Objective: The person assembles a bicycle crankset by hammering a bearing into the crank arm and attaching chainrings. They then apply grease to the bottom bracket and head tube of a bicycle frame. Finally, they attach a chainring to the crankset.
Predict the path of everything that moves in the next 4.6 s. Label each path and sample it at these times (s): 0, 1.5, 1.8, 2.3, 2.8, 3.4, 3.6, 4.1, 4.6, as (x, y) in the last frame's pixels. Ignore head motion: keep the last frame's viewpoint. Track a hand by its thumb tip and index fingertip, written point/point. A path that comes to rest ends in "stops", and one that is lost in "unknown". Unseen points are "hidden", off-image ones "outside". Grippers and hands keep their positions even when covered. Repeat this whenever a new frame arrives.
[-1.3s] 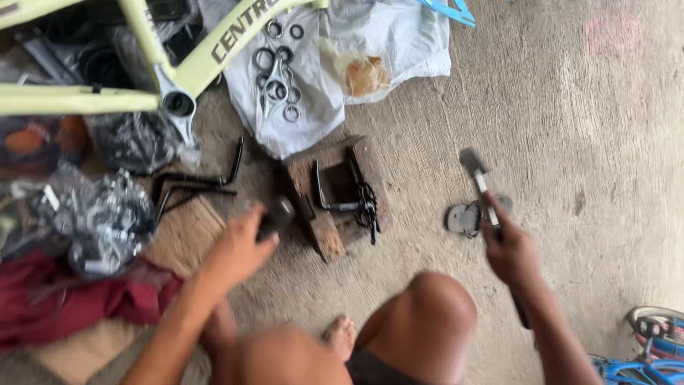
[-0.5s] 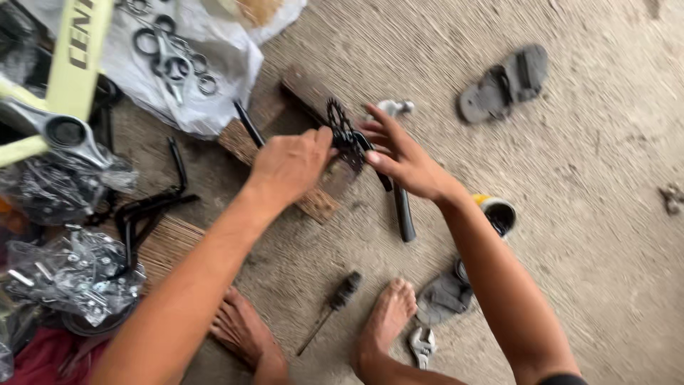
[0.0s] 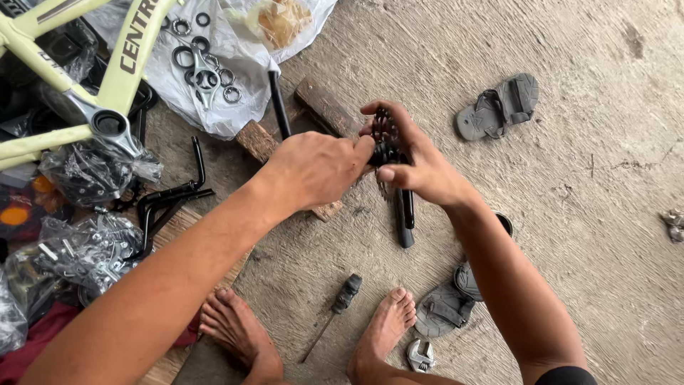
black crankset with chainring: (376, 155) (336, 342) (287, 297) (284, 299) (266, 312) (234, 283) (224, 245) stops
pale yellow-green bicycle frame: (91, 80) (91, 80) (91, 80) (91, 80) (91, 80) (91, 80) (91, 80) (91, 80) (51, 117)
left hand: (356, 158)/(349, 152) (339, 360)/(324, 306) (304, 303)/(302, 294) (296, 302)/(304, 299) (291, 317)/(302, 318) (261, 286)/(264, 279) (243, 262)/(244, 248) (255, 271)/(255, 256) (218, 277)/(215, 265)
right hand: (383, 175)/(366, 113) outside (459, 363)/(443, 342) (451, 350)/(435, 339) (447, 349)/(431, 339) (446, 348)/(432, 338) (447, 348)/(433, 338) (453, 345)/(439, 336) (441, 353)/(433, 350)

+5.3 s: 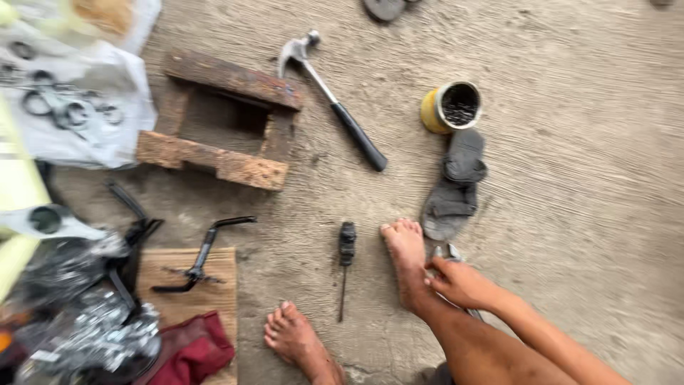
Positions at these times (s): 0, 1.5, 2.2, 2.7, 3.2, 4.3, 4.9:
pale yellow-green bicycle frame: (16, 203) (200, 174) (221, 176) (205, 174) (190, 172) (206, 170) (206, 170)
left hand: (287, 305)/(281, 299) (183, 287)/(204, 285) (222, 306)/(234, 305) (233, 295)/(245, 286) (239, 280)/(187, 260) stops
right hand: (428, 281)/(429, 270) (457, 198)/(458, 181) (461, 123)/(459, 112) (470, 120)/(464, 109) (474, 121)/(475, 105) (479, 115)/(477, 100) (468, 127)/(461, 119)

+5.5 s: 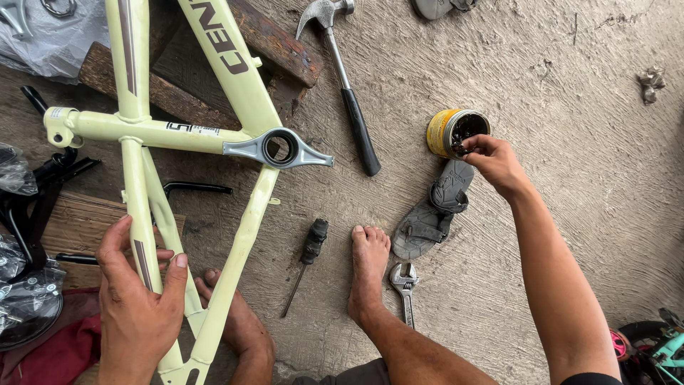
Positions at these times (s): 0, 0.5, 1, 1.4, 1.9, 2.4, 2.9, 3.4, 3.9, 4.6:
yellow grease can: (458, 134) (458, 134) (458, 134) (458, 134) (458, 134) (458, 134) (459, 133) (450, 141) (448, 143) (444, 144)
left hand: (183, 261)/(127, 220) (183, 260)/(127, 219) (185, 259)/(129, 218) (187, 260)/(130, 219) (182, 260)/(127, 219) (179, 264)/(132, 224) (176, 264)/(132, 224) (176, 263)/(133, 223) (176, 264)/(132, 222) (173, 264)/(140, 230)
right hand: (466, 157)/(461, 148) (515, 146)/(509, 129) (599, 129)/(600, 101) (525, 139)/(523, 112) (451, 166)/(459, 145) (467, 164)/(464, 141) (470, 180)/(465, 147) (478, 188)/(471, 161) (460, 188)/(457, 163) (447, 164)/(447, 135)

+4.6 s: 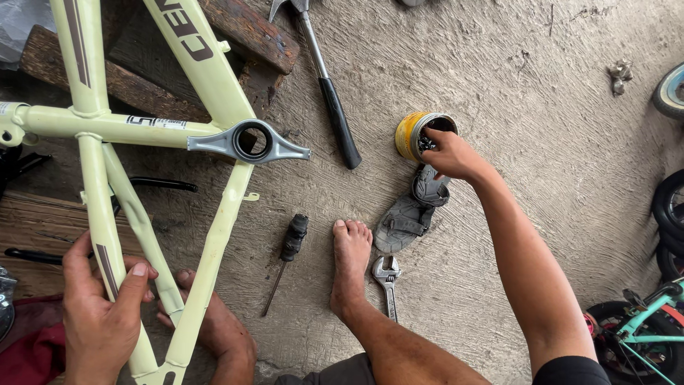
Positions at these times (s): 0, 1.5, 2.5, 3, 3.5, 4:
pale yellow-green bicycle frame: (153, 130) (161, 127) (160, 126) (161, 126) (180, 119) (181, 120)
left hand: (141, 266)/(102, 231) (134, 215)/(134, 182) (129, 214)/(126, 171) (133, 215)/(125, 171) (164, 203)/(133, 161) (173, 198)/(138, 161)
right hand: (428, 156)/(428, 127) (662, 185)/(674, 155) (445, 161)/(446, 138) (450, 160)/(442, 141) (391, 170)/(373, 133) (342, 158)/(299, 117)

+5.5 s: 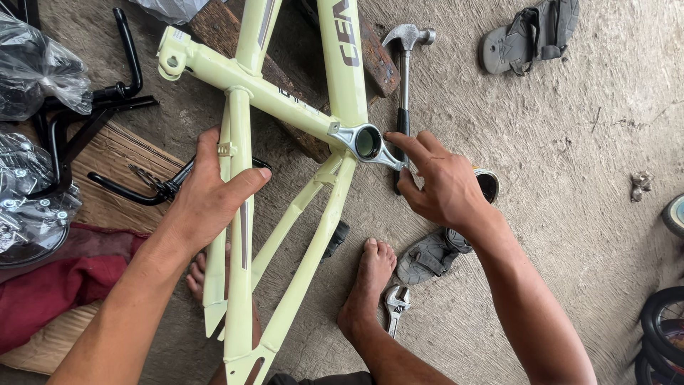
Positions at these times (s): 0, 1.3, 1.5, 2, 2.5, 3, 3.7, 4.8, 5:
pale yellow-green bicycle frame: (291, 107) (294, 109) (294, 109) (294, 108) (274, 109) (259, 109) (248, 113) (293, 80) (295, 78)
left hand: (264, 174)/(230, 133) (271, 177)/(230, 131) (275, 178)/(232, 130) (276, 177)/(231, 131) (236, 177)/(223, 136) (217, 159)/(212, 136) (211, 133)/(211, 124) (301, 101)/(276, 77) (299, 102)/(272, 78)
right hand: (407, 175)/(392, 139) (388, 189)/(379, 149) (381, 192)/(375, 147) (369, 192)/(364, 140) (468, 224)/(447, 182) (465, 221)/(474, 190) (450, 225)/(467, 195) (459, 226)/(473, 198) (459, 223)/(472, 194)

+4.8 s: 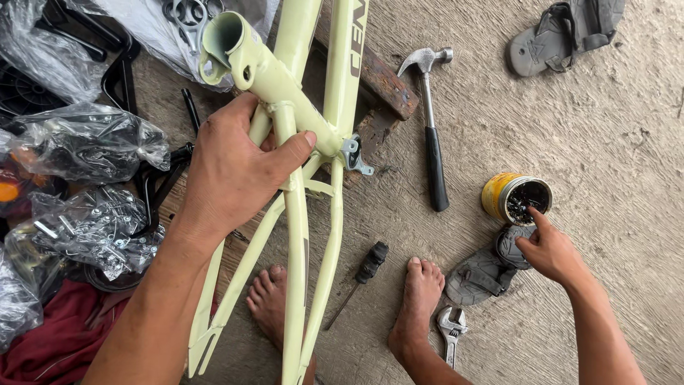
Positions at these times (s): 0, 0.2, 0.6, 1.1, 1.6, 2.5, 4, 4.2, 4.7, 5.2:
pale yellow-green bicycle frame: (305, 123) (306, 121) (301, 124) (302, 122) (302, 123) (302, 127) (329, 164) (329, 165) (325, 172) (315, 167)
left hand: (311, 139)/(292, 122) (309, 140)/(289, 123) (303, 141)/(281, 128) (304, 138)/(281, 128) (306, 141)/(285, 123) (299, 146)/(278, 131) (293, 204)/(280, 207) (296, 206)/(283, 206) (297, 203)/(283, 207) (283, 199)/(269, 202)
right hand: (519, 240)/(533, 208) (517, 237)/(530, 204) (524, 237)/(535, 208) (431, 207)/(417, 164) (395, 170)/(359, 149) (446, 174)/(442, 135) (550, 215)/(573, 193) (576, 212)/(590, 195) (556, 221)/(584, 198) (537, 224)/(556, 195)

